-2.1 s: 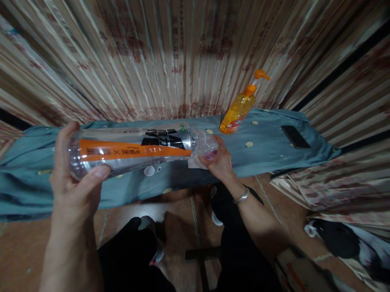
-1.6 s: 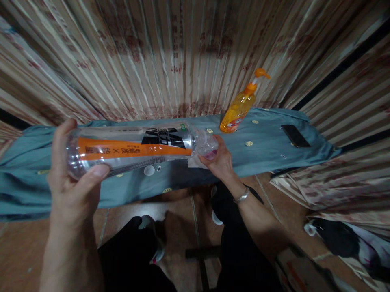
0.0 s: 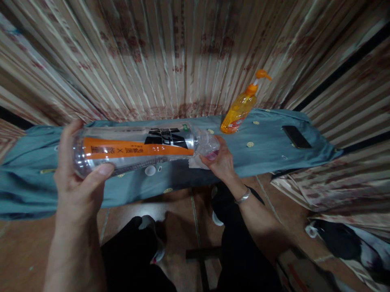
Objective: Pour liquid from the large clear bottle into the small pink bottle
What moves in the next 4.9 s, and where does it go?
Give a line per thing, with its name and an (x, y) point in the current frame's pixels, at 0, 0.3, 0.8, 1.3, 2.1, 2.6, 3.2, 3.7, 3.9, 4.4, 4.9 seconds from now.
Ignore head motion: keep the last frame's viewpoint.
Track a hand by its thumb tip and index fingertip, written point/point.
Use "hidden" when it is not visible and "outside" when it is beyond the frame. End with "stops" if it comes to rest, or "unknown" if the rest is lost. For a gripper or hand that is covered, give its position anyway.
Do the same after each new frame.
left hand: (115, 169)/(81, 119) (119, 168)/(82, 123) (121, 169)/(81, 123) (119, 170)/(87, 125) (121, 171)/(86, 125) (119, 176)/(82, 123) (119, 178)/(76, 121) (120, 176)/(75, 121) (119, 177)/(76, 121) (121, 177)/(76, 121) (123, 173)/(83, 123)

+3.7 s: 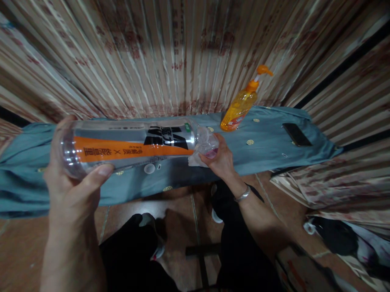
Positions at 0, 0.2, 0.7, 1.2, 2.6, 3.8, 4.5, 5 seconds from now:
left hand: (118, 174)/(70, 117) (117, 176)/(72, 117) (119, 175)/(72, 118) (122, 171)/(79, 119) (123, 167)/(80, 119) (126, 174)/(71, 116) (129, 179)/(66, 112) (127, 178)/(63, 112)

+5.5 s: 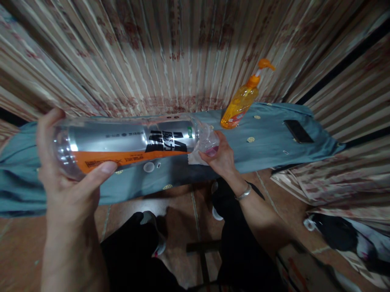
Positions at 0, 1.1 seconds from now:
left hand: (123, 175)/(57, 109) (127, 171)/(80, 123)

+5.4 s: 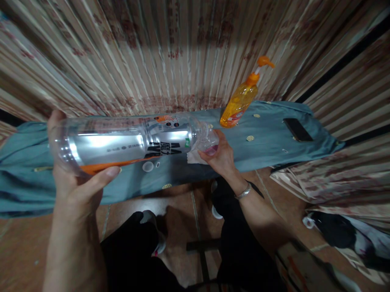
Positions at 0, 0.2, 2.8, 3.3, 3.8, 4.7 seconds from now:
large clear bottle with orange and silver label: (128, 143) (126, 143) hidden hidden (124, 142) (137, 141)

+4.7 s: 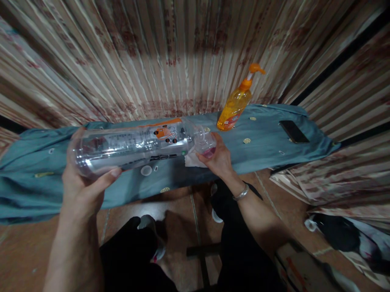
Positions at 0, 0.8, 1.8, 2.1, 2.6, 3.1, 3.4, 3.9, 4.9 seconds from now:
large clear bottle with orange and silver label: (135, 146) (127, 149) (124, 148) (123, 148) (120, 148) (118, 149) stops
left hand: (125, 170)/(87, 131) (109, 165)/(90, 132) unknown

